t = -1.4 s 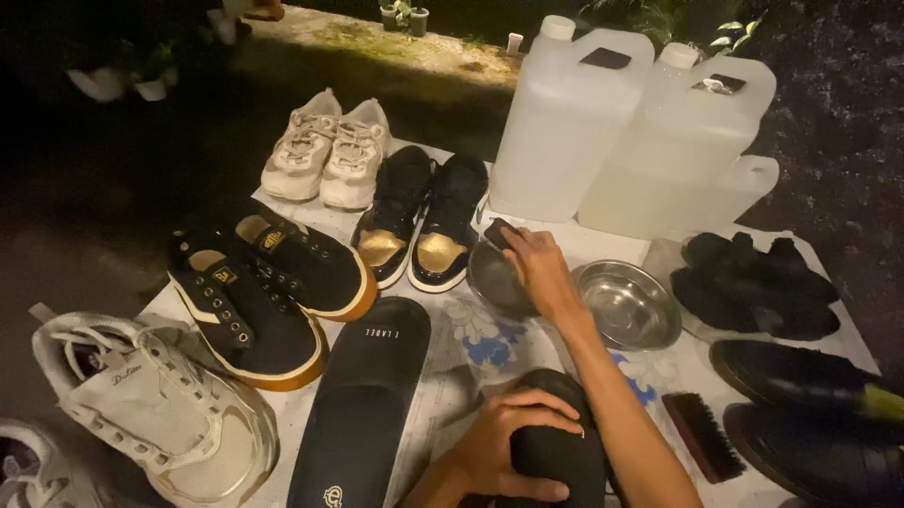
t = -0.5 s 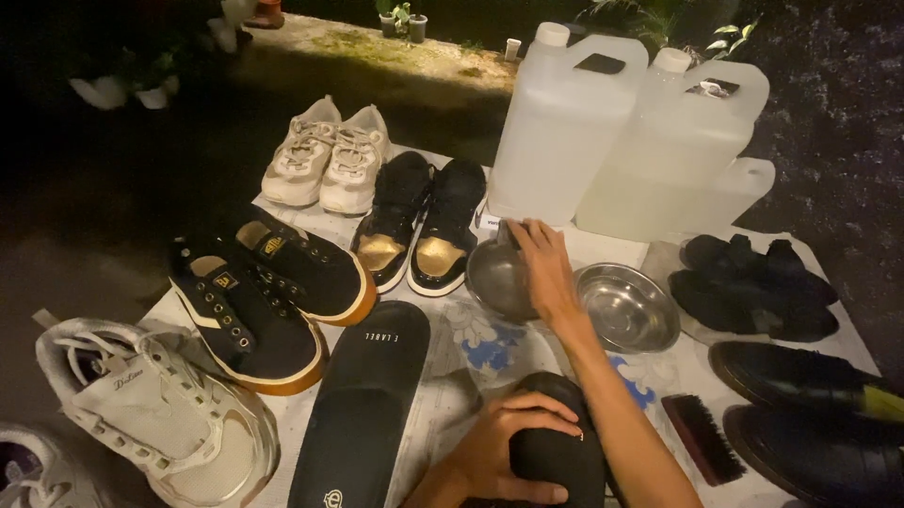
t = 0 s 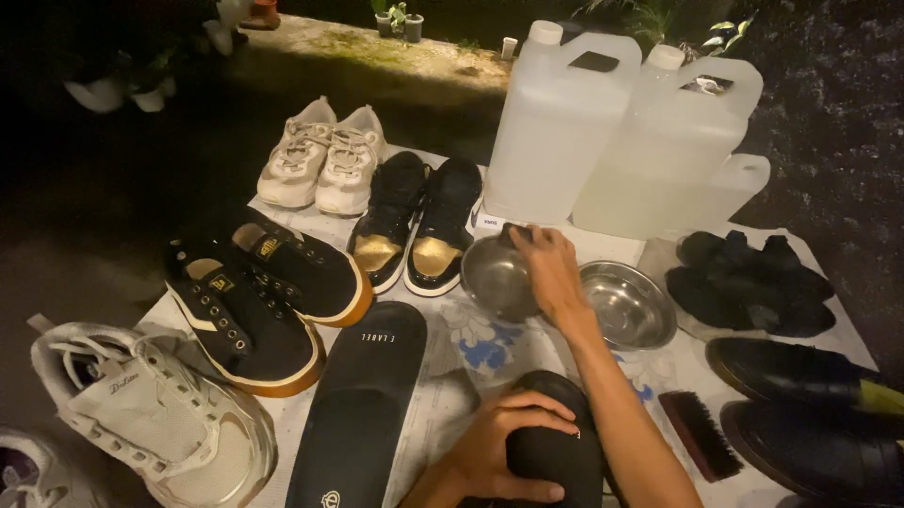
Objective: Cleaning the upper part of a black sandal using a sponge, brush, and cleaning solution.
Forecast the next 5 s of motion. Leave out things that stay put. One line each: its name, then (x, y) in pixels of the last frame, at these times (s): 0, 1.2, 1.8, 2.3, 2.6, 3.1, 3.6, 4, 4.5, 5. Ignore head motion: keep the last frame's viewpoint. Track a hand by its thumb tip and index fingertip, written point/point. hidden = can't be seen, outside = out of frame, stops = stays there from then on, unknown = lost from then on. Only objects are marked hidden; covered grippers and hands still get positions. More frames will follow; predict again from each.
black slide sandal: (554, 454) (558, 469) (563, 470) (563, 469) (569, 476) (524, 448) (546, 457) (575, 474) stops
dark shoe brush with pale bristles: (520, 240) (633, 285) (624, 299) (626, 300) (643, 288) (640, 294) (635, 300) (631, 302) (647, 259) (654, 263)
left hand: (562, 493)/(578, 435) (571, 491)/(586, 433) (573, 489)/(585, 433) (574, 491)/(586, 434) (578, 489)/(591, 431) (456, 400)/(525, 366) (489, 421)/(536, 375) (547, 444)/(566, 392) (575, 458)/(576, 402) (577, 464)/(579, 407)
right hand: (543, 263)/(514, 228) (625, 289)/(637, 276) (617, 309)/(623, 285) (618, 311)/(624, 281) (634, 296)/(642, 271) (631, 297)/(661, 298) (625, 307)/(633, 287) (619, 311)/(628, 281) (645, 274)/(646, 241) (643, 280)/(648, 253)

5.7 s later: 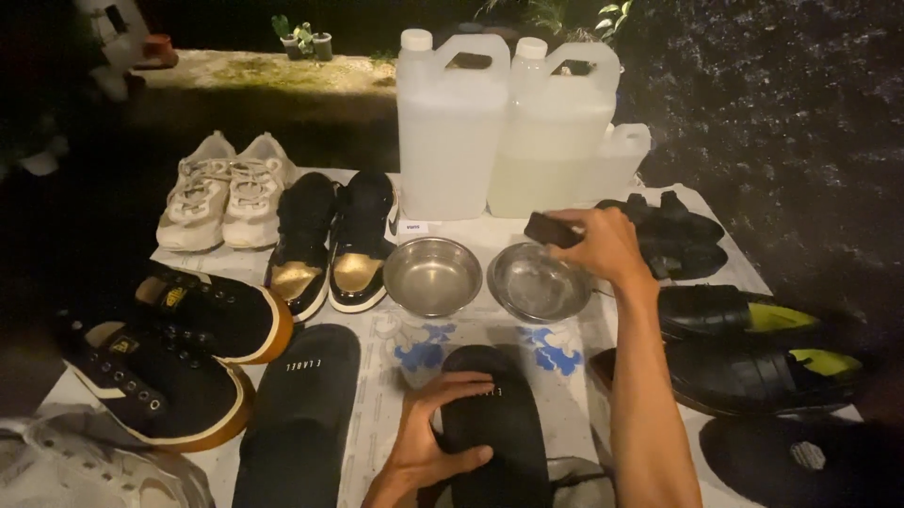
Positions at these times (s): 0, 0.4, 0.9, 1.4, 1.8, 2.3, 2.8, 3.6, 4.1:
dark shoe brush with pale bristles: (555, 233) (561, 221) (549, 252) (554, 246) (557, 229) (557, 230) (546, 230) (553, 240) (542, 246)
right hand: (548, 251)/(546, 215) (553, 240)/(555, 201) (543, 276)/(547, 232) (545, 270)/(554, 227) (544, 243)/(558, 206) (545, 243)/(549, 205) (535, 242)/(532, 202) (546, 244)/(534, 215) (534, 257)/(524, 220)

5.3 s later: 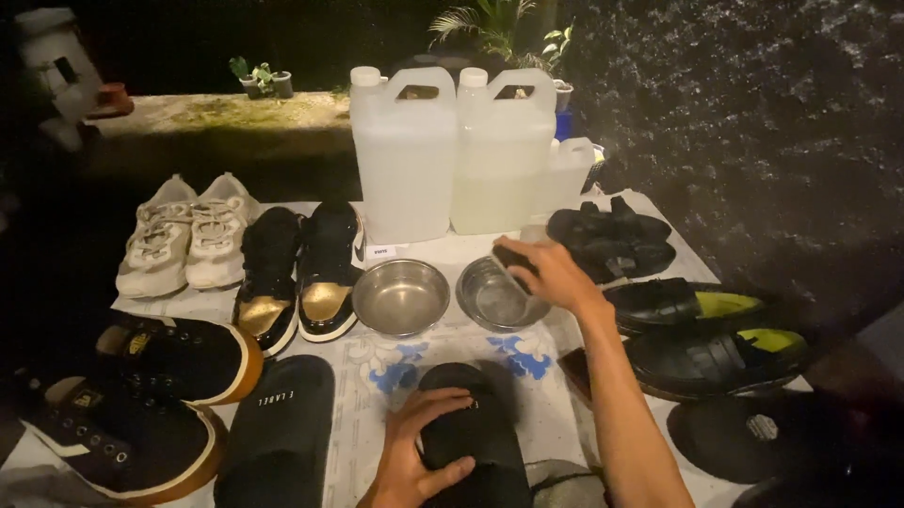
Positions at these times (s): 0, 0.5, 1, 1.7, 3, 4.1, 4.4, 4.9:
dark shoe brush with pale bristles: (517, 265) (527, 259) (515, 267) (529, 236) (505, 243) (502, 262) (504, 278) (509, 251)
left hand: (476, 454)/(474, 401) (476, 454)/(474, 401) (476, 454)/(474, 401) (477, 455)/(473, 401) (473, 458)/(471, 403) (476, 457)/(472, 403) (475, 477)/(477, 404) (476, 455)/(473, 406)
right hand: (508, 272)/(498, 242) (517, 264)/(505, 232) (508, 272)/(491, 245) (520, 239)/(518, 206) (496, 244)/(483, 216) (494, 269)/(484, 236) (494, 278)/(483, 256) (506, 256)/(491, 240)

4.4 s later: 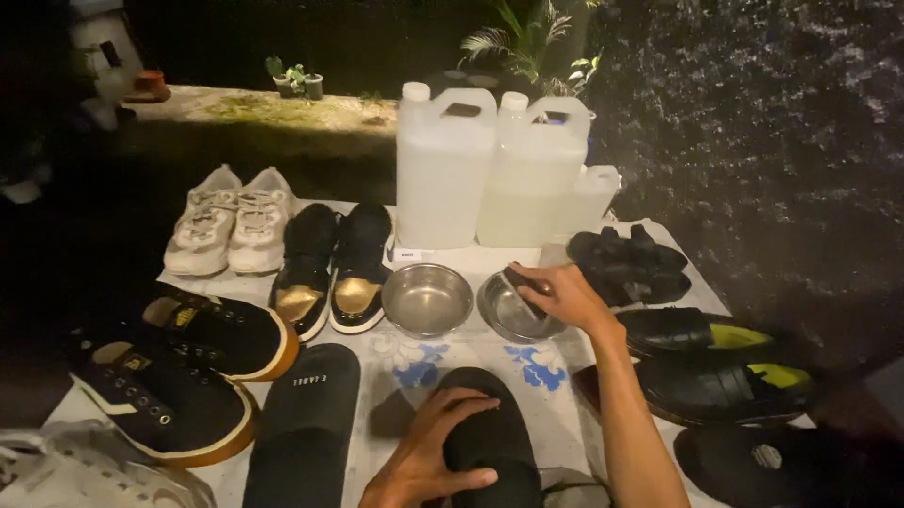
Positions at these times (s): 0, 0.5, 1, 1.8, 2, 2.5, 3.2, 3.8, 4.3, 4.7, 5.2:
black slide sandal: (490, 457) (481, 460) (501, 486) outside outside outside (502, 418) (461, 456) stops
dark shoe brush with pale bristles: (528, 289) (536, 264) (536, 285) (540, 299) (536, 298) (554, 294) (567, 281) (558, 281) (538, 255) (537, 260) (548, 258)
left hand: (495, 468)/(499, 403) (495, 451)/(492, 406) (501, 416)/(473, 407) (512, 498)/(498, 436) (506, 495)/(514, 432) (510, 490)/(522, 443) (457, 443)/(455, 426) (430, 433)/(429, 407) (440, 435)/(436, 400) (432, 434)/(437, 407) (429, 434)/(433, 409)
right hand: (519, 289)/(509, 267) (533, 269)/(520, 252) (530, 286)/(516, 266) (540, 296)/(527, 268) (538, 297)/(525, 270) (548, 291)/(551, 268) (576, 278)/(581, 253) (534, 305)/(567, 253) (517, 289)/(551, 220) (515, 295)/(550, 227) (526, 284)/(565, 228)

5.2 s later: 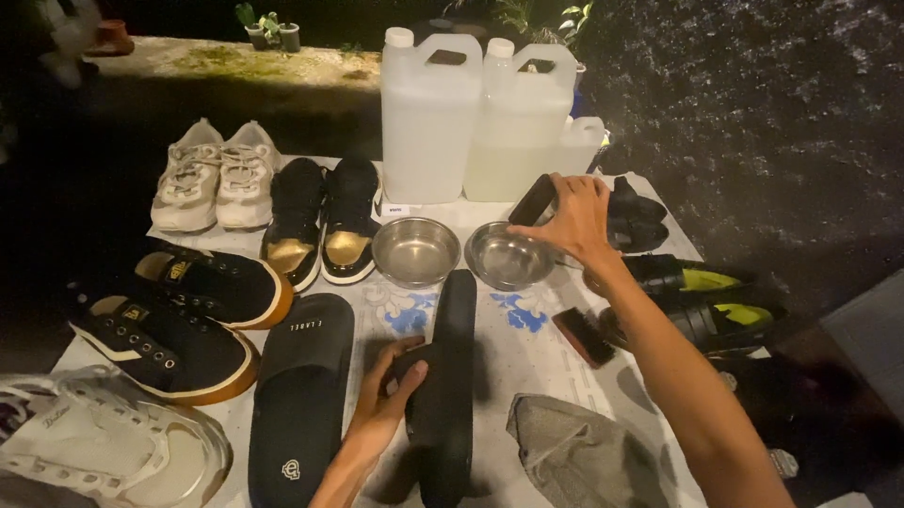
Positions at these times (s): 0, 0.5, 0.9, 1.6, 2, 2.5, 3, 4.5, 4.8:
black slide sandal: (445, 387) (441, 387) (449, 387) (445, 385) (444, 387) (442, 398) (437, 400) (446, 413) (445, 410)
dark shoe brush with pale bristles: (533, 205) (533, 214) (539, 211) (560, 196) (548, 212) (504, 327) (477, 411) (491, 360) (490, 356)
left hand: (420, 364)/(425, 344) (417, 367)/(429, 346) (445, 398)/(444, 355) (439, 391)/(435, 353) (437, 390)/(434, 354) (422, 380)/(437, 355) (429, 387)/(444, 360) (441, 382)/(448, 356) (437, 374)/(444, 350)
right hand: (511, 230)/(550, 175) (513, 244)/(521, 188) (517, 240)/(528, 187) (541, 200)/(568, 158) (525, 217)/(542, 189) (497, 372)/(504, 299) (464, 462)/(464, 388) (472, 392)/(478, 339) (477, 390)/(481, 339)

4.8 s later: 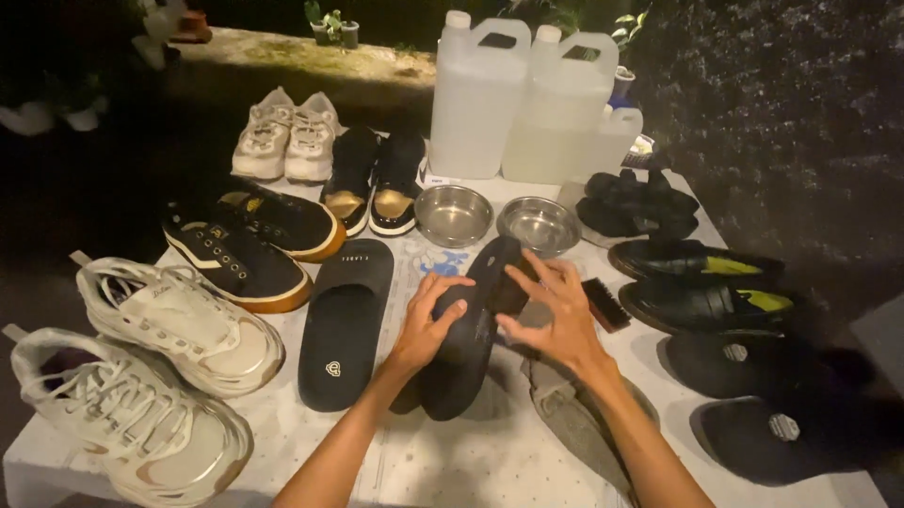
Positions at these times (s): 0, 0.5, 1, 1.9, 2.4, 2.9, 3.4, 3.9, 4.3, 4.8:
dark shoe brush with pale bristles: (514, 286) (499, 322) (519, 276) (514, 283) (495, 320) (536, 260) (527, 273) (545, 248) (530, 288) (551, 262)
left hand: (466, 298)/(474, 281) (464, 294)/(473, 281) (456, 294)/(465, 279) (454, 293)/(462, 278) (454, 296)/(464, 283) (470, 309)/(478, 292) (476, 310)/(485, 295) (473, 312)/(482, 299) (465, 309)/(476, 295) (457, 304)/(464, 288)
right hand: (499, 317)/(507, 270) (487, 354)/(493, 296) (501, 301)/(524, 253) (493, 309)/(520, 261) (480, 355)/(490, 298) (519, 290)/(531, 241) (518, 310)/(517, 253) (530, 279)/(543, 226) (514, 313)/(535, 252) (530, 287)/(553, 243)

